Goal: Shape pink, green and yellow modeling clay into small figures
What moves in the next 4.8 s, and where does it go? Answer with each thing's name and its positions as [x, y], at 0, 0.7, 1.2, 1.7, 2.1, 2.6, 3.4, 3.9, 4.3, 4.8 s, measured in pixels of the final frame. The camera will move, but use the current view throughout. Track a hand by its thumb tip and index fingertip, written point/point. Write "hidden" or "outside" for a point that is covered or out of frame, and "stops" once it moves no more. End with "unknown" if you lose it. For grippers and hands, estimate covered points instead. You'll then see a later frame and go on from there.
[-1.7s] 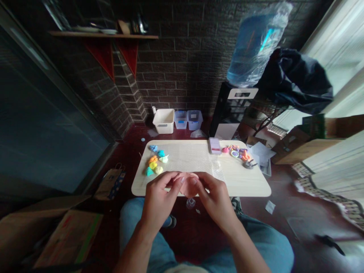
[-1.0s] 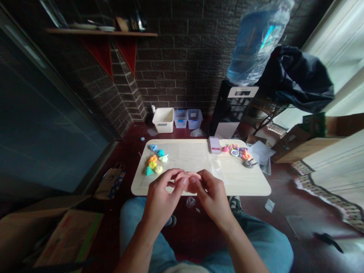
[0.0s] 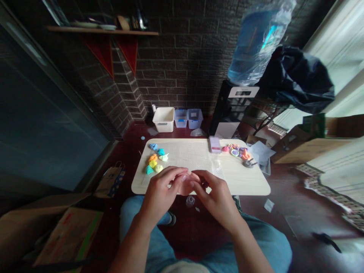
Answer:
pink modeling clay: [188, 184] [187, 187] [189, 190] [189, 192] [187, 188] [188, 189] [189, 193] [190, 187] stops
left hand: [185, 176]/[190, 172] [184, 176]/[189, 174] [186, 178]/[190, 176] [186, 180]/[189, 174] [183, 177]/[187, 175] [185, 180]/[187, 177] [184, 180]/[187, 177] [184, 179]/[185, 179] stops
right hand: [192, 182]/[189, 175] [190, 181]/[186, 177] [191, 181]/[187, 184] [194, 182]/[188, 182] [189, 182]/[187, 175] [190, 181]/[189, 187] [193, 183]/[189, 183] [189, 182]/[188, 182] stops

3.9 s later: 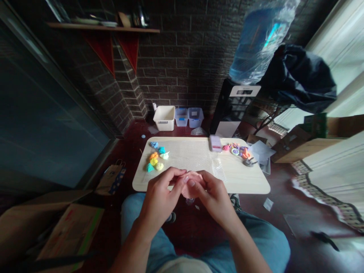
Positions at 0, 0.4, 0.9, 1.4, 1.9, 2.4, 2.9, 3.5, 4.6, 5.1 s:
pink modeling clay: [192, 184] [193, 183] [192, 184] [190, 184] [193, 185] [191, 188] [190, 186] [191, 182] [184, 185] [180, 186]
left hand: [186, 177]/[187, 177] [186, 178]/[187, 177] [186, 177]/[186, 177] [186, 176]/[189, 174] [187, 177]/[189, 170] [185, 179]/[192, 175] [186, 176]/[190, 173] [184, 175]/[187, 170] [175, 164]/[196, 166] [168, 165]/[190, 164]
right hand: [190, 179]/[189, 180] [188, 181]/[188, 180] [190, 179]/[187, 180] [192, 179]/[188, 175] [194, 180]/[191, 182] [195, 184]/[189, 179] [191, 181]/[188, 176] [188, 180]/[188, 182] [183, 180]/[186, 177] [184, 183]/[188, 172]

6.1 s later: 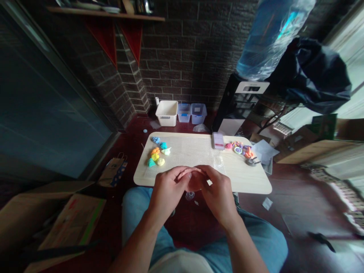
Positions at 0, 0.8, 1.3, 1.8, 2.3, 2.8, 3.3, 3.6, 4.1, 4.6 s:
pink modeling clay: [193, 180] [194, 184] [195, 186] [194, 190] [196, 187] [198, 183] [197, 184] [199, 187] [198, 186] [195, 187]
left hand: [190, 173]/[195, 170] [189, 175]/[192, 170] [190, 175]/[194, 170] [191, 176]/[196, 171] [194, 176]/[191, 157] [190, 172]/[195, 170] [192, 172]/[194, 169] [196, 175]/[197, 169] [193, 174]/[195, 174] [192, 173]/[196, 172]
right hand: [197, 173]/[192, 171] [202, 178]/[193, 173] [200, 178]/[194, 169] [201, 181]/[192, 177] [200, 178]/[194, 175] [200, 177]/[194, 173] [199, 176]/[195, 169] [202, 176]/[197, 175] [199, 178]/[193, 174] [198, 177]/[194, 176]

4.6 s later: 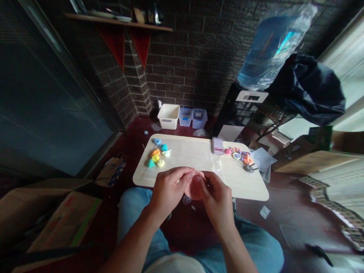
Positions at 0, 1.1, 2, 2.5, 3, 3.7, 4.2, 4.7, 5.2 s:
pink modeling clay: [195, 187] [195, 186] [196, 185] [195, 182] [194, 178] [193, 176] [194, 176] [189, 187] [189, 179]
left hand: [192, 173]/[196, 172] [192, 173]/[196, 170] [192, 173]/[197, 171] [194, 171]/[196, 166] [192, 171]/[195, 175] [191, 170]/[194, 170] [192, 174]/[194, 178] [181, 162]/[198, 170] [178, 165]/[191, 163]
right hand: [198, 177]/[194, 176] [199, 179]/[194, 173] [198, 176]/[194, 173] [199, 174]/[195, 170] [200, 178]/[195, 175] [197, 174]/[194, 170] [197, 174]/[197, 184] [194, 179]/[190, 177] [193, 175]/[193, 180]

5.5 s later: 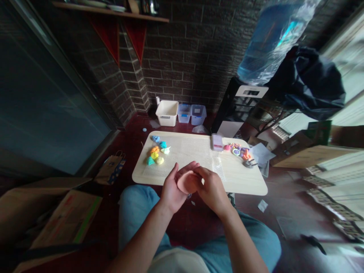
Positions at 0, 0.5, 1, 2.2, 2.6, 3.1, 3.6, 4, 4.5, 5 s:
pink modeling clay: [188, 182] [190, 184] [190, 186] [190, 187] [185, 179] [187, 177] [192, 172] [193, 174] [192, 176] [192, 168]
left hand: [181, 164]/[194, 164] [186, 168]/[196, 174] unknown
right hand: [195, 177]/[190, 176] [192, 175]/[190, 177] [189, 176]/[185, 174] [191, 176]/[185, 174] [197, 171]/[192, 163] [194, 187]/[191, 181] [196, 183]/[201, 169] [195, 189]/[201, 171] [195, 191]/[199, 165] [198, 172]/[198, 165]

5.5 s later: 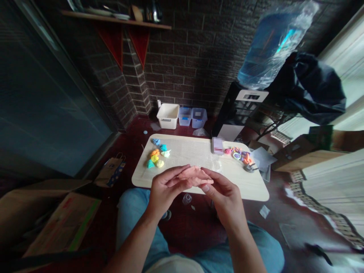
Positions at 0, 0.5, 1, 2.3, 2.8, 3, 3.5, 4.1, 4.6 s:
pink modeling clay: [195, 175] [196, 179] [193, 184] [197, 191] [186, 186] [187, 186] [185, 186] [190, 182] [187, 186]
left hand: [191, 180]/[189, 166] [188, 185]/[187, 168] [187, 175]/[191, 170] [194, 182]/[199, 173] [182, 164]/[198, 170] [183, 166]/[195, 173] [183, 167]/[194, 172] [184, 177]/[183, 169] [180, 177]/[184, 173]
right hand: [201, 185]/[203, 171] [204, 189]/[203, 174] [202, 183]/[198, 174] [206, 183]/[198, 178] [194, 179]/[188, 174] [193, 178]/[189, 171] [194, 182]/[190, 172] [200, 175]/[197, 174] [198, 180]/[192, 176]

